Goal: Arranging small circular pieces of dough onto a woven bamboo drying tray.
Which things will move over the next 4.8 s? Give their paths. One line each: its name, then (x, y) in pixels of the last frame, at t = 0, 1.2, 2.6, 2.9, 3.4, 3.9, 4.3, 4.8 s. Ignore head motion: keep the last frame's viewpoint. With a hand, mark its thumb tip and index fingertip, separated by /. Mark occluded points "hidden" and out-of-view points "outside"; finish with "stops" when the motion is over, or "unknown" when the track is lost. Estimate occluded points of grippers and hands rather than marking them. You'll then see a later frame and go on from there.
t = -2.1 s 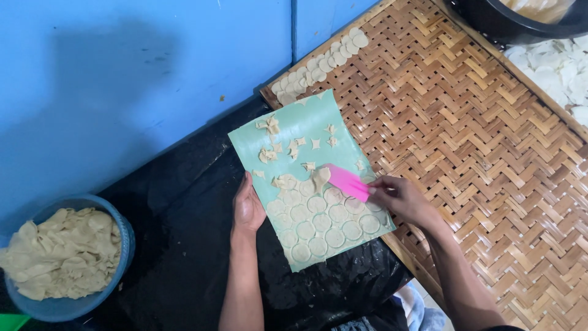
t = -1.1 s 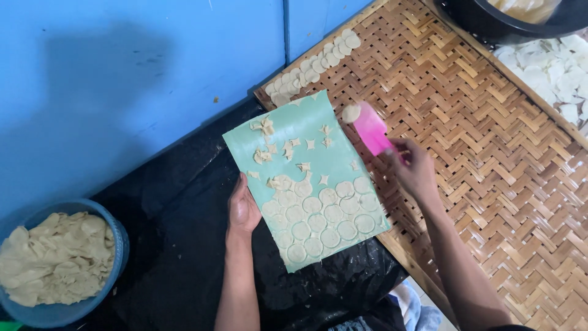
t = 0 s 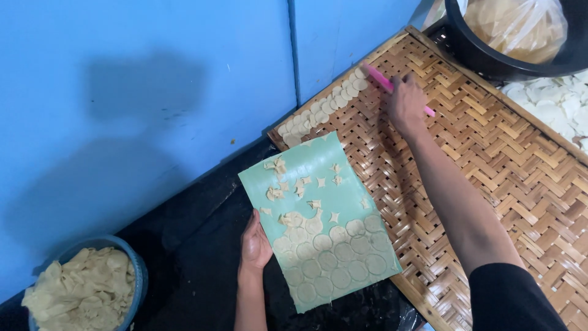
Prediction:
pink spatula: (385, 84) (352, 229) (345, 240) (352, 228) (387, 119) (383, 93) (391, 89) (374, 245)
green plastic sheet with dough cutouts: (320, 221) (319, 219) (318, 220) (318, 219) (319, 222) (319, 219) (319, 219) (300, 239)
round dough piece: (314, 225) (314, 225) (316, 224) (323, 208) (371, 99) (361, 81) (364, 86) (364, 86)
left hand: (255, 210)/(269, 198) (255, 212)/(270, 198) (255, 214)/(269, 200) (255, 214)/(269, 200) (255, 214)/(271, 200) (255, 213)/(270, 200) (253, 213)/(268, 200) (232, 236)/(245, 218)
right hand: (394, 90)/(394, 82) (372, 245)/(364, 231) (361, 252)/(358, 249) (369, 244)/(366, 234) (399, 131)/(401, 123) (393, 100)/(394, 91) (399, 105)/(404, 88) (399, 268)/(398, 257)

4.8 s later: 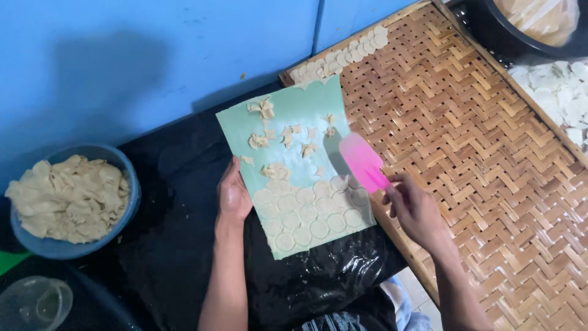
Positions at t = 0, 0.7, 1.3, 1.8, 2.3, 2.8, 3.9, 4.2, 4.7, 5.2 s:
pink spatula: (368, 171) (357, 202) (343, 193) (351, 191) (355, 125) (341, 90) (336, 85) (333, 104) (276, 174) (267, 158)
green plastic sheet with dough cutouts: (299, 166) (264, 185) (259, 183) (261, 183) (261, 181) (268, 186) (268, 186) (269, 179) (275, 171) (277, 170)
round dough piece: (355, 182) (355, 182) (355, 182) (323, 173) (333, 104) (320, 73) (309, 73) stops
round dough piece: (281, 188) (281, 188) (281, 188) (281, 188) (281, 188) (281, 188) (281, 188) (281, 188) (281, 188) (257, 169)
left hand: (235, 155)/(248, 142) (196, 185)/(208, 169) (193, 183)/(207, 168) (194, 183)/(206, 169) (195, 182)/(207, 168) (200, 182)/(212, 170) (200, 180)/(213, 168) (200, 171)/(212, 160) (209, 158)/(224, 148) (209, 156)/(226, 147)
right hand: (390, 190)/(389, 183) (375, 217)/(374, 205) (361, 201)/(361, 197) (371, 202)/(365, 202) (373, 141)/(368, 138) (351, 99)/(354, 98) (345, 96)/(346, 86) (351, 120)/(351, 106) (306, 187)/(293, 171) (297, 169)/(278, 155)

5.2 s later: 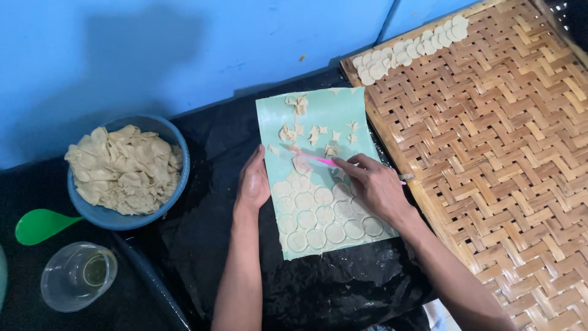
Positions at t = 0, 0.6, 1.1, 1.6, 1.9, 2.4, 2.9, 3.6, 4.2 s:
pink spatula: (319, 160) (332, 181) (350, 164) (345, 172) (337, 177) (404, 122) (430, 83) (429, 92) (327, 179)
round dough piece: (302, 165) (300, 167) (310, 166) (310, 166) (309, 166) (381, 102) (416, 61) (406, 59) (406, 59)
right hand: (349, 177)/(332, 159) (362, 198)/(354, 183) (371, 186)/(366, 167) (368, 190)/(366, 175) (358, 190)/(356, 178) (421, 143)/(417, 134) (439, 100)/(440, 96) (443, 117)/(448, 102) (352, 193)/(344, 177)

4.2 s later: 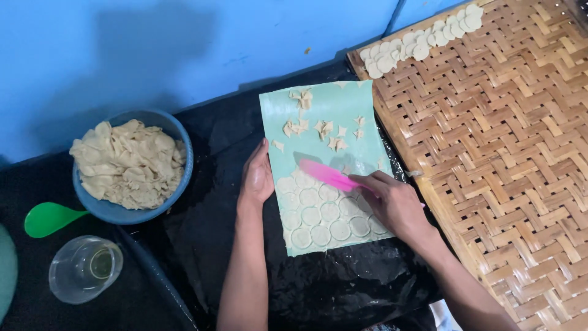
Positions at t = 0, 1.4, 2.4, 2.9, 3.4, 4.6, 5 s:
pink spatula: (334, 178) (346, 185) (369, 163) (352, 182) (336, 188) (403, 97) (408, 95)
round dough piece: (306, 179) (306, 179) (306, 179) (306, 179) (305, 181) (380, 76) (384, 77)
right hand: (360, 193)/(352, 176) (372, 199)/(364, 185) (388, 180)/(387, 168) (374, 194)/(374, 183) (355, 196)/(355, 189) (419, 109)/(423, 104) (421, 113)/(424, 100)

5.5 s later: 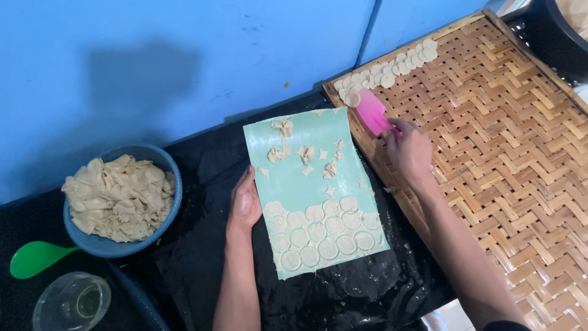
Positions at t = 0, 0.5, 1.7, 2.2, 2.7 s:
pink spatula: (375, 117) (372, 117) (305, 208) (308, 200) (296, 199)
round dough piece: (353, 100) (351, 103) (339, 103) stops
right hand: (390, 132)/(390, 120) (388, 134)/(387, 122) (333, 219)/(323, 204) (333, 209)/(327, 197) (321, 200)/(314, 191)

